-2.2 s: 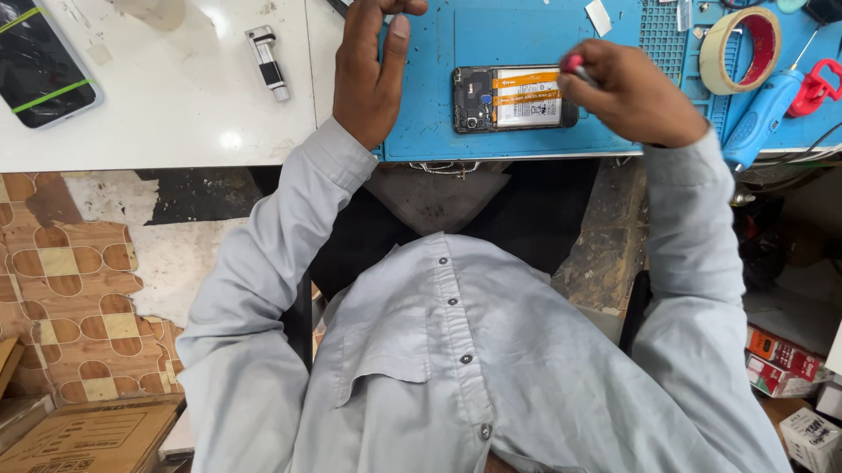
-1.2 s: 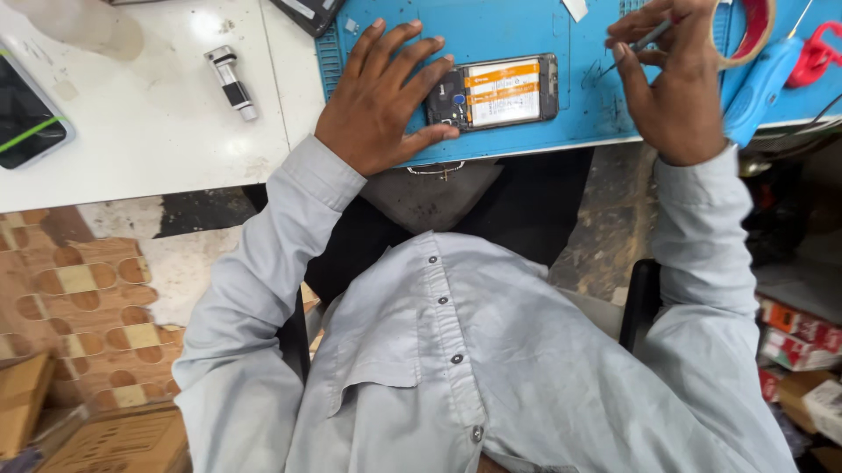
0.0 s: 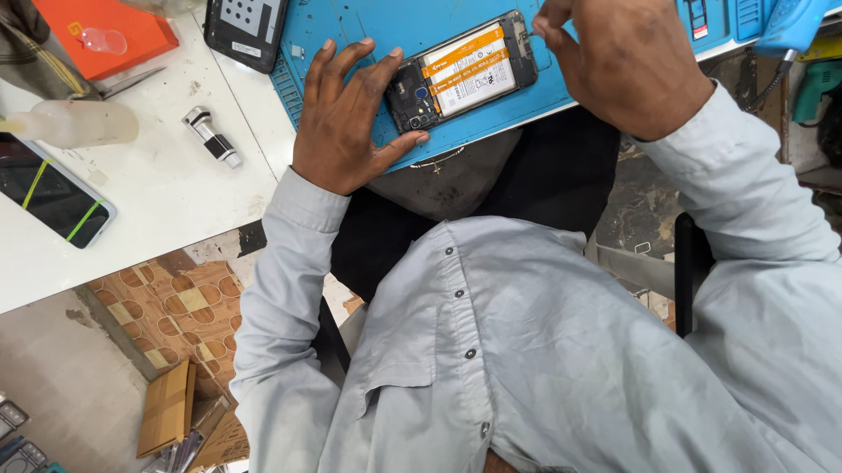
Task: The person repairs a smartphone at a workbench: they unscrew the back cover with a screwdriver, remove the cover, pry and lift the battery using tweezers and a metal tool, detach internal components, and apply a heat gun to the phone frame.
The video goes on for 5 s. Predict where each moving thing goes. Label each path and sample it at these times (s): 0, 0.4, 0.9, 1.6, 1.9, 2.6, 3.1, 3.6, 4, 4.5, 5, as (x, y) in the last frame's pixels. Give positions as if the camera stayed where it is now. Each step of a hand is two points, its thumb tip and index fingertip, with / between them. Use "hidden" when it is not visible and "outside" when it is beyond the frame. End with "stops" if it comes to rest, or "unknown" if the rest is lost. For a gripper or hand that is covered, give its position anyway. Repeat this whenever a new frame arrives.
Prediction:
red-capped precision screwdriver: hidden (563, 13) (562, 15) (564, 11) (568, 11) (566, 16) (563, 25) (533, 21) (536, 21) (538, 19) (500, 47)
left hand: (429, 142)/(394, 55) (429, 144)/(393, 55) (428, 146)/(392, 57) (428, 147)/(393, 57) (427, 149)/(392, 57) (426, 150)/(391, 60) (423, 150)/(387, 59) (421, 150)/(385, 60) (421, 152)/(386, 60) (418, 152)/(383, 61) (410, 156)/(371, 66)
right hand: (541, 25)/(558, 18) (560, 23)/(571, 13) (558, 31)/(584, 8) (574, 32)/(595, 6) (558, 27)/(581, 9) (563, 36)/(564, 16) (541, 41)/(554, 21) (515, 36)/(534, 18) (521, 37)/(538, 13) (522, 37)/(534, 16) (505, 46)/(529, 29)

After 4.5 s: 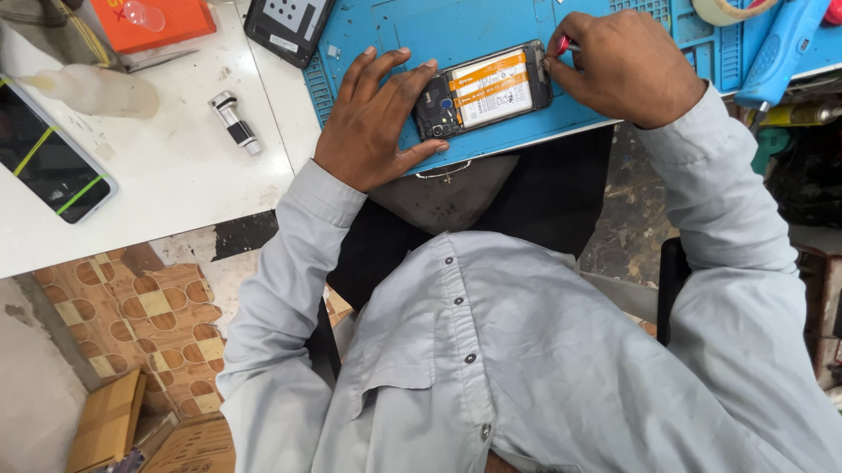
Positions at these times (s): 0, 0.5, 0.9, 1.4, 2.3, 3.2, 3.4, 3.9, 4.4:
red-capped precision screwdriver: (567, 46) (531, 67) (539, 69) (528, 68) outside (589, 15) (583, 15) (562, 18) hidden
left hand: (446, 153)/(430, 63) (439, 156)/(420, 66) (436, 160)/(416, 74) (436, 164)/(415, 79) (426, 163)/(404, 83) (443, 148)/(430, 55) (447, 146)/(433, 50) stops
right hand: (552, 60)/(563, 44) (535, 66)/(559, 54) (535, 77)/(555, 53) (533, 74)/(556, 62) outside (573, 23)/outside (562, 28)/(579, 1) (564, 37)/(572, 11) (563, 28)/(575, 18)

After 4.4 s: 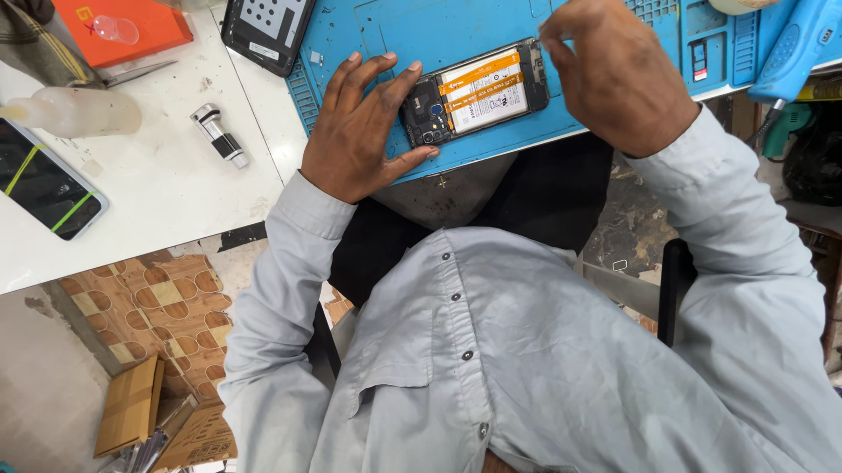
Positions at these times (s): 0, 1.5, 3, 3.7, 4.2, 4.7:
red-capped precision screwdriver: hidden (581, 27) (511, 51) (472, 98) (474, 116) (480, 122)
left hand: (438, 161)/(414, 68) (435, 166)/(413, 76) (397, 194)/(364, 106) (380, 216)/(346, 139) (376, 220)/(337, 143) (378, 214)/(345, 135)
right hand: (553, 41)/(564, 32) (559, 43)/(576, 16) (498, 71)/(519, 47) (469, 115)/(475, 83) (470, 124)/(478, 97) (480, 125)/(489, 101)

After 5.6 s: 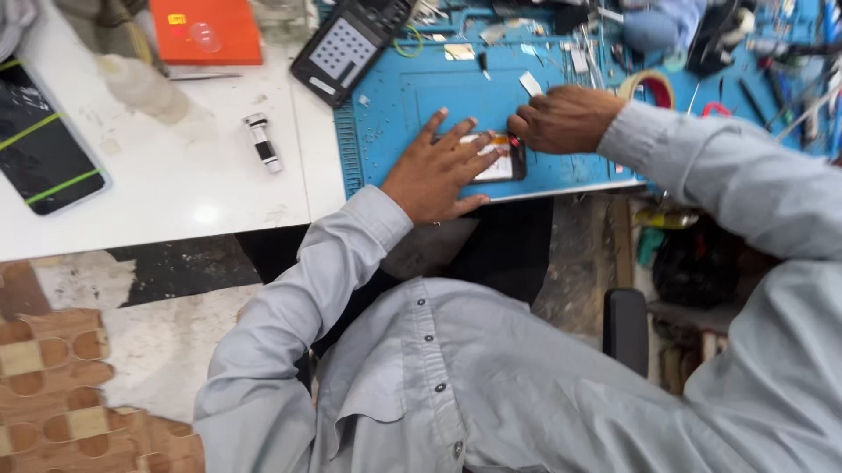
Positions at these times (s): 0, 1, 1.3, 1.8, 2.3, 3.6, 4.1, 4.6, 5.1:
red-capped precision screwdriver: (514, 141) (421, 111) (399, 111) (599, 97) (583, 126) (600, 115) (566, 111) (536, 122) (536, 122)
left hand: (484, 200)/(495, 149) (486, 247)/(500, 209) (470, 247)/(477, 211) (504, 219)/(510, 174) (548, 200)/(553, 146) (497, 145)/(498, 137) (492, 176)/(477, 114) (467, 193)/(459, 126) (441, 214)/(428, 145)
right hand: (519, 138)/(517, 116) (421, 124)/(424, 106) (398, 119)/(395, 106) (590, 95)/(613, 73) (586, 124)/(624, 94) (616, 104)/(648, 74) (548, 133)/(557, 119) (510, 151)/(528, 142) (492, 161)/(509, 159)

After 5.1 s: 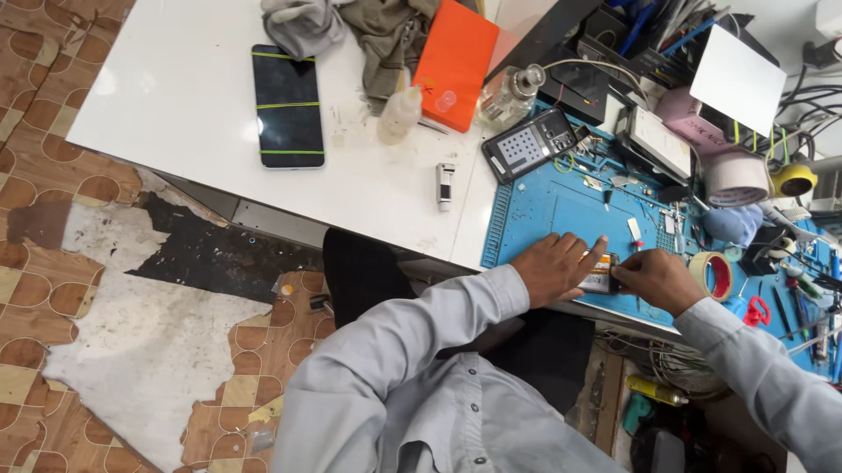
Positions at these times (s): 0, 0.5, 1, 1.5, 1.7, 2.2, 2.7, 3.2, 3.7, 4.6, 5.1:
opened smartphone with exposed battery: (591, 272) (591, 272) (591, 272) (591, 272) (591, 272) (593, 269) (611, 247) (561, 230) (570, 236) (576, 240) (580, 241)
small black phone speaker cover: (614, 273) hidden hidden hidden hidden (615, 277) (628, 280) (554, 277) (549, 286) stops
left hand: (579, 295)/(603, 239) (577, 296)/(605, 238) (581, 297)/(610, 240) (588, 298)/(616, 237) (593, 296)/(618, 233) (604, 294)/(642, 237) (642, 279)/(638, 213) (599, 222)/(625, 229) (596, 229)/(631, 244) (601, 231)/(629, 247) (604, 234)/(625, 247)
right hand: (616, 271)/(624, 275) (608, 270)/(626, 286) (609, 276)/(621, 289) (617, 273)/(631, 293) (623, 272)/(633, 285) (648, 285)/(645, 267) (691, 278)/(684, 272) (598, 295)/(606, 283) (591, 298)/(607, 284) (594, 304)/(604, 289) (586, 307)/(596, 293)

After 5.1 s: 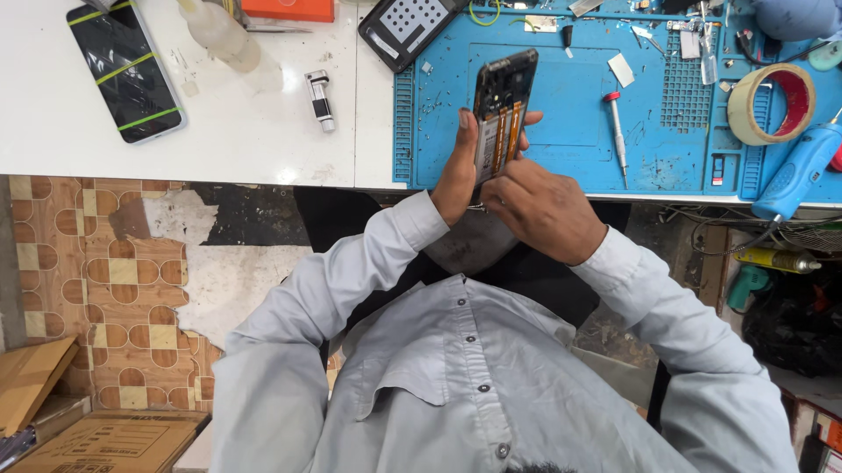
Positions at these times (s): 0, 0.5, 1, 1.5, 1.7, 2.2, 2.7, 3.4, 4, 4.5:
opened smartphone with exposed battery: (501, 118) (478, 106) (464, 106) (468, 112) (464, 114) (466, 115) (457, 117) (478, 114) stops
small black phone speaker cover: (484, 183) (485, 177) (495, 160) (496, 159) (498, 156) (508, 158) (542, 131) (549, 111) stops
left hand: (454, 112)/(536, 113) (431, 97)/(516, 95) (432, 126)/(487, 89) (458, 145)/(482, 92) (479, 136)/(480, 93) (479, 132)/(482, 94) (461, 127)/(478, 94) (419, 98)/(525, 96) stops
right hand: (483, 210)/(487, 191) (478, 201)/(489, 170) (494, 188)/(493, 158) (498, 185)/(497, 165) (500, 185)/(498, 167) (510, 184)/(511, 163) (568, 135)/(570, 123) (579, 109)/(580, 97) stops

